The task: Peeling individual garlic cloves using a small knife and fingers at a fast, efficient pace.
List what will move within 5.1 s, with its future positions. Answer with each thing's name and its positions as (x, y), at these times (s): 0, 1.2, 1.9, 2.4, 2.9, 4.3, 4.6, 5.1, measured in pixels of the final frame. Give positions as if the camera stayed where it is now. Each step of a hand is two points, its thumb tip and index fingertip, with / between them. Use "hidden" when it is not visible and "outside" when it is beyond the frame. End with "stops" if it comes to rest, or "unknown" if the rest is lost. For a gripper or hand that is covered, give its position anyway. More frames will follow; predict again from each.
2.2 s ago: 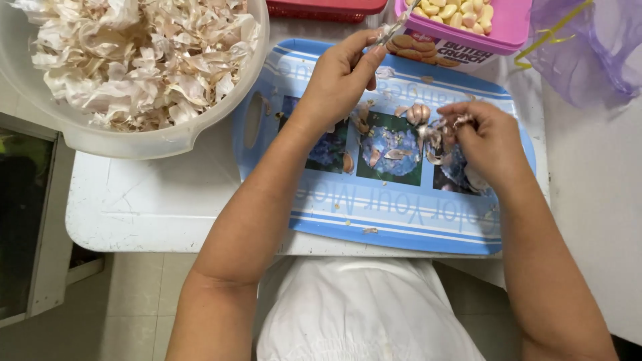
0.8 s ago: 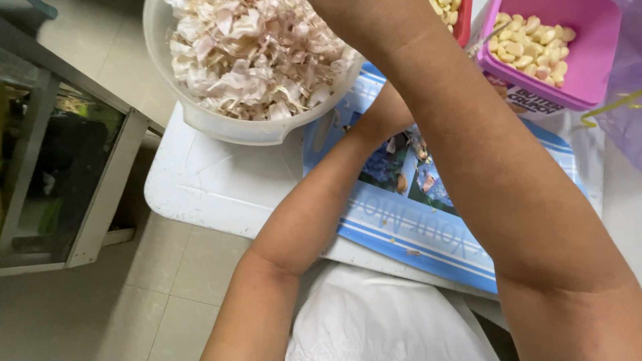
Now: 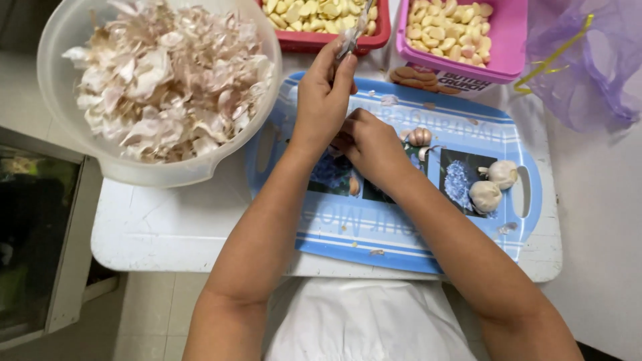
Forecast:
small paring knife: (351, 38) (440, 98) (436, 96) (394, 68) (431, 101) (435, 96) (426, 98) (428, 99)
garlic clove: hidden (445, 104) (442, 106) (445, 93) (442, 101) (440, 100) (432, 98) (426, 107)
left hand: (351, 60)/(356, 41) (427, 112)/(437, 79) (422, 108)/(428, 85) (388, 88)/(389, 75) (418, 116)/(428, 74) (426, 108)/(433, 88) (418, 112)/(424, 101) (416, 112)/(416, 106)
right hand: (342, 140)/(336, 138) (423, 108)/(434, 94) (417, 108)/(432, 108) (436, 98)/(452, 93) (439, 100)/(443, 87) (441, 97)/(441, 82) (438, 98)/(438, 83) (430, 105)/(427, 83)

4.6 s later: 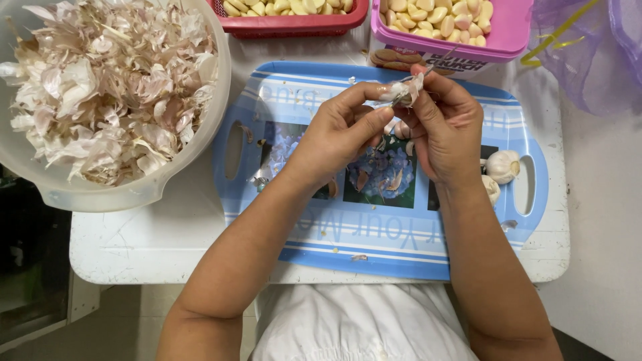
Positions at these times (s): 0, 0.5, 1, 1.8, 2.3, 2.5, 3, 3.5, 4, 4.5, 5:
small paring knife: (399, 96) (401, 97) (365, 57) (415, 102) (414, 92) (401, 83) (401, 85) (405, 84) (407, 83) (401, 90) (416, 106)
garlic clove: (411, 91) (407, 101) (403, 97) (413, 98) (410, 97) (403, 91) (404, 88) (408, 86) (427, 73) (433, 78) (418, 88)
left hand: (390, 114)/(398, 98) (389, 114)/(389, 105) (354, 85)/(356, 59) (392, 123)/(402, 80) (385, 115)/(397, 81) (381, 105)/(393, 83) (382, 102)/(390, 80) (392, 105)/(400, 74) (388, 110)/(398, 82) (386, 113)/(393, 93) (397, 125)/(407, 82)
right hand: (417, 93)/(419, 72) (410, 99)/(408, 71) (405, 100)/(406, 77) (408, 100)/(411, 78) (410, 97)/(411, 81) (415, 89)/(410, 80) (415, 83)/(415, 76) (403, 92)/(418, 77) (434, 79)/(431, 68) (443, 82)/(444, 66) (425, 94)/(423, 68)

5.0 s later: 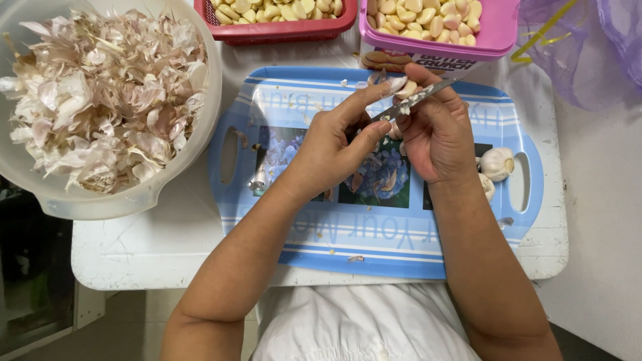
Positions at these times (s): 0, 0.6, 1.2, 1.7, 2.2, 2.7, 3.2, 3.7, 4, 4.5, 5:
small paring knife: (403, 107) (410, 100) (390, 90) (388, 82) (387, 87) (404, 106) (373, 72) (398, 99) (369, 72) (335, 46) (350, 56)
left hand: (386, 126)/(394, 84) (379, 123)/(391, 87) (376, 114)/(391, 90) (370, 109)/(380, 77) (371, 112)/(372, 64) (382, 127)/(396, 85) (361, 100)/(369, 66) (377, 124)/(392, 85) (358, 102)/(368, 66) (328, 79)/(326, 41) (344, 86)/(335, 41)
right hand: (414, 95)/(412, 70) (408, 101)/(405, 82) (408, 99)/(408, 76) (409, 98)/(420, 66) (412, 92)/(415, 67) (407, 95)/(408, 71) (412, 94)/(409, 70) (405, 99)/(410, 75) (415, 89)/(426, 64) (368, 85)/(367, 69) (364, 125)/(360, 114)

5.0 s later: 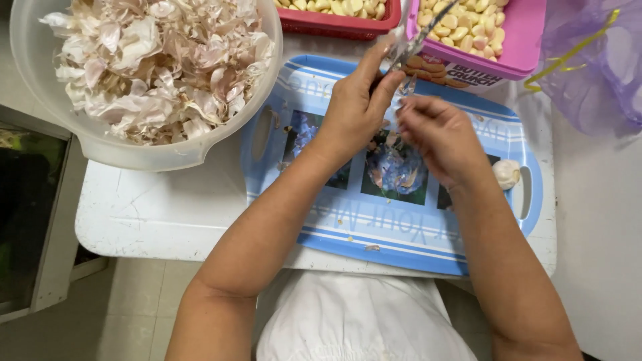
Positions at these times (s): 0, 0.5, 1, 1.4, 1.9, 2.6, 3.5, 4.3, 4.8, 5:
small paring knife: (409, 50) (439, 90) (442, 91) (436, 80) (402, 48) (449, 92) (444, 91) (445, 90) (441, 88) (439, 90)
garlic clove: (403, 118) (441, 82) (438, 87) (430, 88) (431, 103) (437, 95) (442, 98) (441, 99) (442, 92) (443, 92)
left hand: (399, 77)/(397, 35) (432, 105)/(440, 68) (430, 106)/(437, 79) (424, 95)/(430, 79) (396, 74)/(398, 59) (435, 106)/(442, 66) (429, 110)/(437, 75) (433, 106)/(438, 74) (431, 107)/(436, 77) (429, 110)/(434, 86)
right hand: (403, 119)/(399, 109) (441, 77)/(435, 60) (435, 94)/(433, 79) (432, 92)/(434, 80) (438, 104)/(431, 82) (438, 95)/(442, 79) (436, 90)/(444, 82) (436, 90)/(443, 93) (441, 87)/(448, 87) (439, 87)/(449, 86)

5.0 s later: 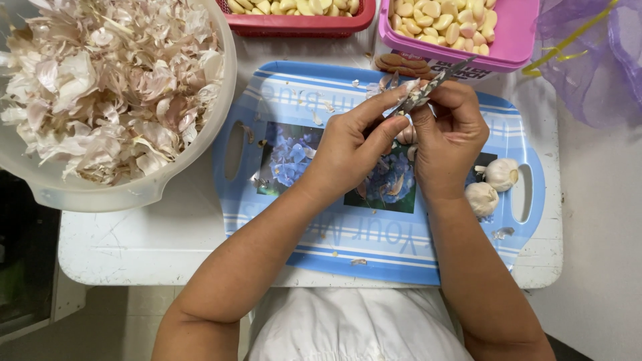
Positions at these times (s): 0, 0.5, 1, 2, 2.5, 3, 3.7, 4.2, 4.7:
small paring knife: (414, 97) (404, 78) (388, 72) (412, 96) (404, 80) (371, 64) (415, 102) (378, 66) (409, 91)
garlic clove: (420, 98) (417, 91) (432, 86) (416, 98) (416, 88) (435, 80) (426, 87) stops
left hand: (404, 121)/(408, 93) (387, 99)/(399, 83) (380, 98)/(381, 64) (398, 119)/(406, 86) (388, 102)/(400, 84) (369, 91)/(374, 64) (397, 123)/(406, 87) (372, 96)/(378, 59) (397, 113)/(409, 81)
right hand: (416, 93)/(427, 90) (421, 94)/(425, 83) (436, 90)/(440, 76) (413, 97)/(421, 94) (413, 91)/(422, 80) (441, 85)/(438, 76) (413, 95)/(424, 82) (433, 93)/(438, 72) (430, 94)/(438, 78)

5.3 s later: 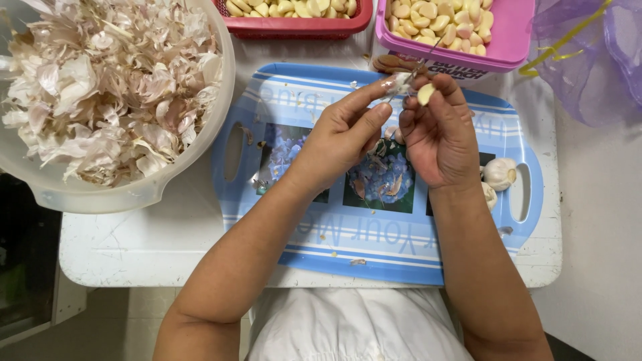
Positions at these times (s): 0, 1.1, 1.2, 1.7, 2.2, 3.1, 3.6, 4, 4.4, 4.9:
small paring knife: (403, 85) (380, 67) (377, 67) (388, 92) (361, 83) (414, 118) (416, 117) (420, 115) (409, 107) (380, 82)
cluster of pink unpeeled garlic cloves: (400, 134) (400, 134) (400, 134) (406, 133) (384, 124) (415, 109) (417, 110) (417, 108) (407, 108) (421, 104)
left hand: (384, 102)/(397, 80) (370, 96)/(373, 64) (366, 96)/(371, 68) (398, 124)/(383, 90) (388, 110)/(390, 97) (404, 129)/(413, 95) (406, 129)/(416, 96) (406, 129)/(413, 106) (394, 114)/(403, 98) (370, 98)/(373, 78)

